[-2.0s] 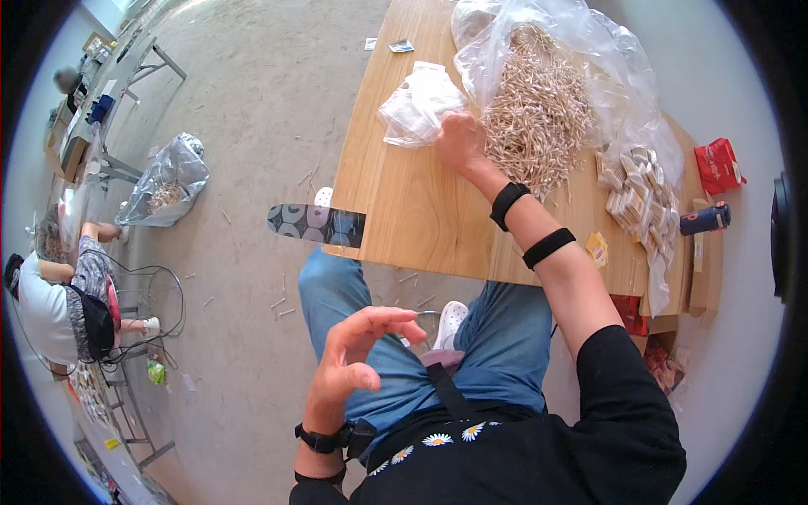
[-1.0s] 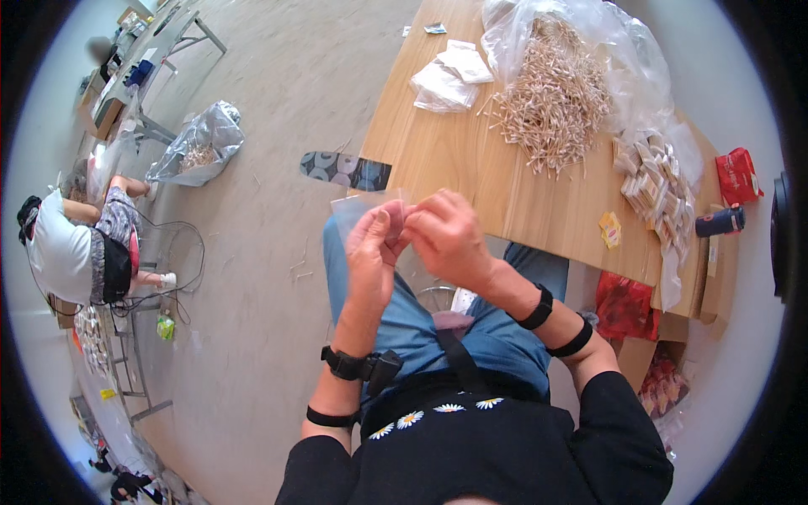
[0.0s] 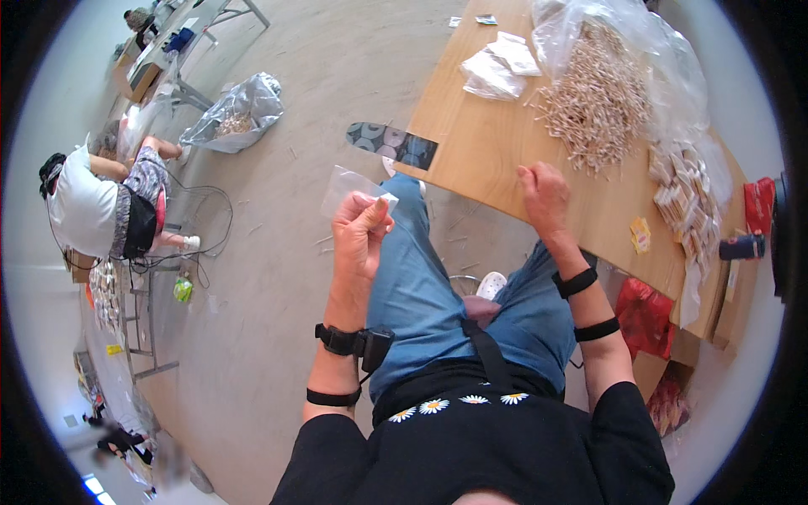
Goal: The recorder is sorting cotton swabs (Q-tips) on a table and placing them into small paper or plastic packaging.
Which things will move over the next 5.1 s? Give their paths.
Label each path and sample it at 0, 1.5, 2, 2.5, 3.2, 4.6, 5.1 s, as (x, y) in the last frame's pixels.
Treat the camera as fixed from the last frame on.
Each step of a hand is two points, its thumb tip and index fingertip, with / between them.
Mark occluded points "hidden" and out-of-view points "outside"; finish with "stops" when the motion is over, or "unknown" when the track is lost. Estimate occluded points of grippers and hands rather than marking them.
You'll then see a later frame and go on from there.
small clear plastic bag: (352, 192) (325, 132) (345, 136) (364, 144) (373, 139) stops
left hand: (381, 197)/(374, 209) (341, 123)/(338, 133) (362, 133)/(355, 134) (381, 145)/(377, 142) (468, 188)/(463, 171) (523, 233)/(530, 189) (517, 203)/(518, 191)
right hand: (520, 169)/(530, 178) (534, 180)/(543, 189) (531, 180)/(540, 188) (524, 179)/(532, 186) (548, 174)/(554, 175) (548, 187)/(550, 183) (533, 200)/(534, 195)

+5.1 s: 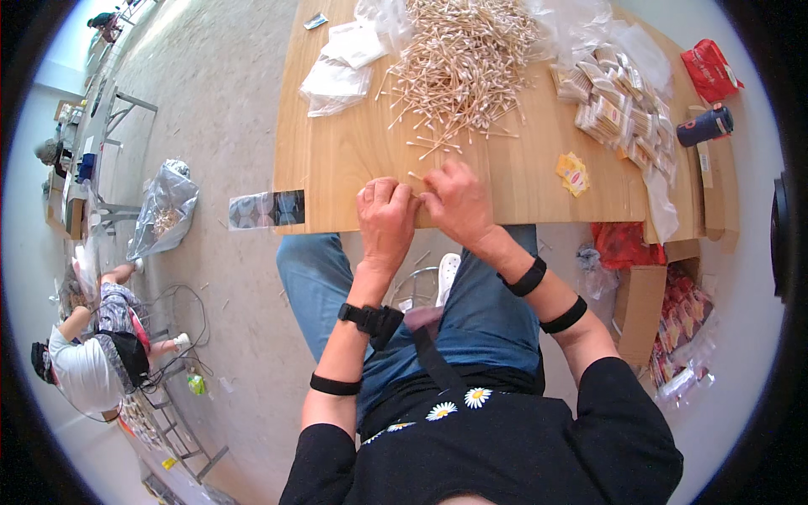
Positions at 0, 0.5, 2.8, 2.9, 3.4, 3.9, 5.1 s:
small bunch of cotton swabs: (409, 196) (423, 194) (425, 186) (426, 186) (424, 189) (425, 186) (416, 193)
left hand: (416, 203)/(411, 191) (427, 205)/(423, 188) (451, 243)/(431, 172) (451, 242)/(431, 171) (443, 251)/(428, 186) (449, 244)/(434, 178) (439, 246)/(415, 180)
right hand: (432, 191)/(432, 185) (448, 147)/(444, 144) (463, 159)/(465, 157) (477, 151)/(479, 148) (461, 163)/(461, 162) (463, 165)/(462, 165) (438, 181)/(440, 176)

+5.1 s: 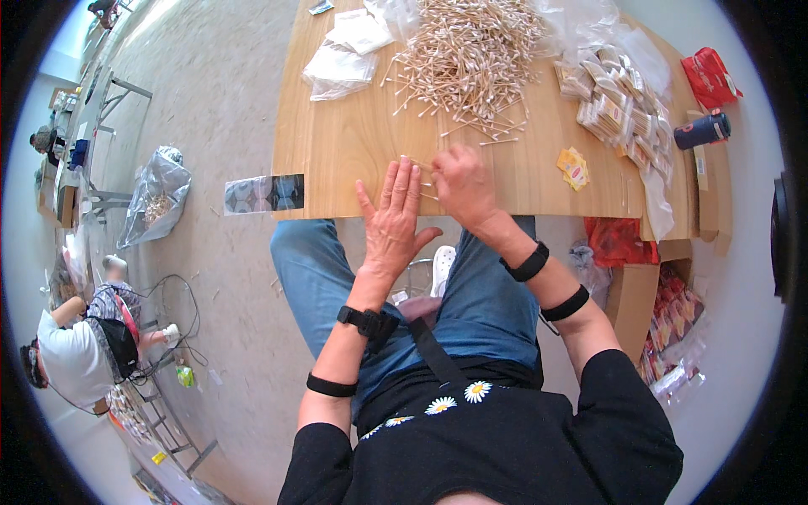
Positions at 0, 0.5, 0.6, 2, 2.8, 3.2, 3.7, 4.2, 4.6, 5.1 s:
left hand: (438, 236)/(416, 168) (438, 225)/(421, 159) (437, 225)/(419, 160) (441, 219)/(416, 156) (439, 218)/(419, 157) unknown
right hand: (439, 170)/(441, 165) (458, 142)/(456, 136) (456, 147)/(454, 142) (461, 161)/(460, 154) (498, 128)/(498, 127) (488, 155)/(490, 153) (455, 149)/(453, 147) (445, 145)/(444, 143) (477, 151)/(477, 148) (508, 133)/(511, 133)

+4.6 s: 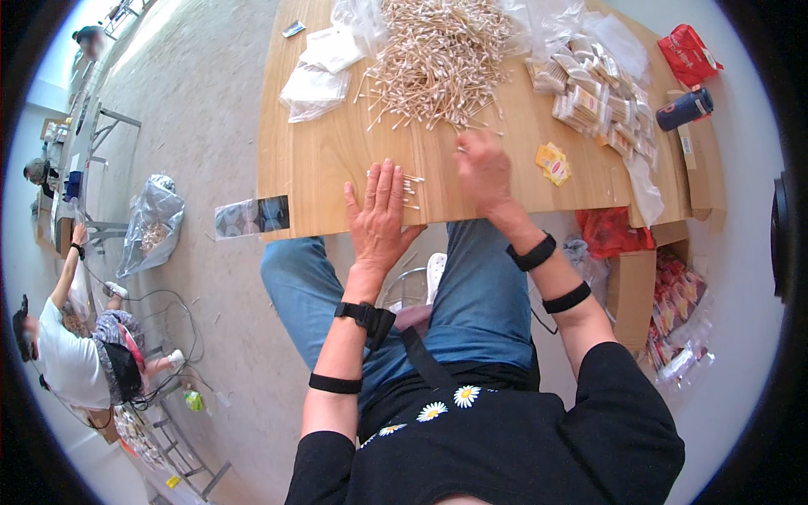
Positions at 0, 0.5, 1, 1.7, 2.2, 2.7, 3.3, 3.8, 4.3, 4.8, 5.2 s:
small bunch of cotton swabs: (401, 192) (401, 191) (402, 191) (401, 190) (400, 189) (402, 189) (402, 188) (400, 189) (399, 188) (372, 194) (353, 191)
right hand: (455, 156)/(455, 154) (485, 136)/(488, 135) (462, 160)/(462, 158) (425, 158)/(427, 157) (418, 165)/(419, 163) (442, 149)/(449, 146) (492, 143)/(495, 142) (451, 159)/(453, 158) (418, 184)/(418, 163) (383, 225)/(376, 169) (384, 221)/(372, 170)

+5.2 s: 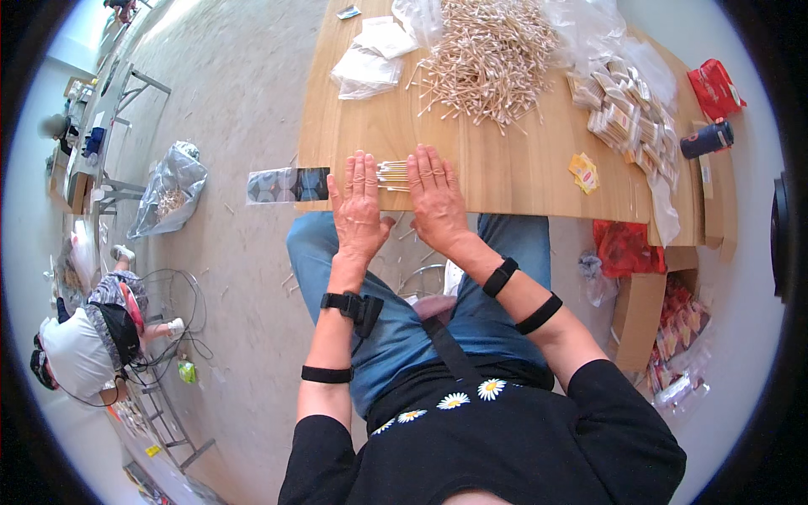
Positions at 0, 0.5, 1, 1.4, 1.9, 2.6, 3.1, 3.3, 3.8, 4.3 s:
left hand: (391, 220)/(369, 158) (382, 208)/(374, 158) (378, 211)/(375, 162) (376, 227)/(366, 186) (374, 222)/(370, 188) (371, 207)/(366, 183) (367, 196)/(365, 179) stops
right hand: (417, 210)/(414, 157) (393, 194)/(389, 155) stops

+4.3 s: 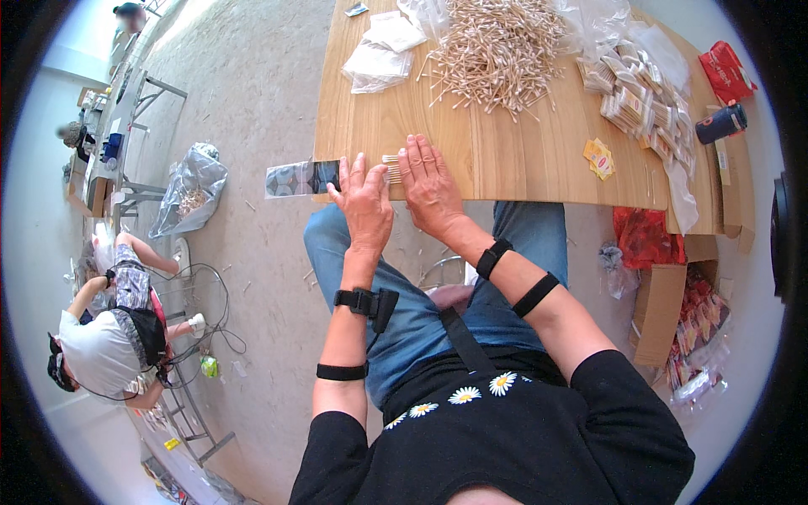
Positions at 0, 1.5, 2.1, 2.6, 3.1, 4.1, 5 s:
small bunch of cotton swabs: (400, 169) (403, 178) (417, 169) (423, 170) (414, 169) stops
left hand: (384, 181)/(383, 167) (404, 212)/(395, 160) (418, 208)/(403, 157) stops
right hand: (412, 190)/(404, 151) (421, 180)/(408, 144) (458, 107)/(455, 99) (437, 136)/(435, 136) (444, 111)/(435, 107) (410, 106)/(409, 104) (426, 122)/(431, 96)

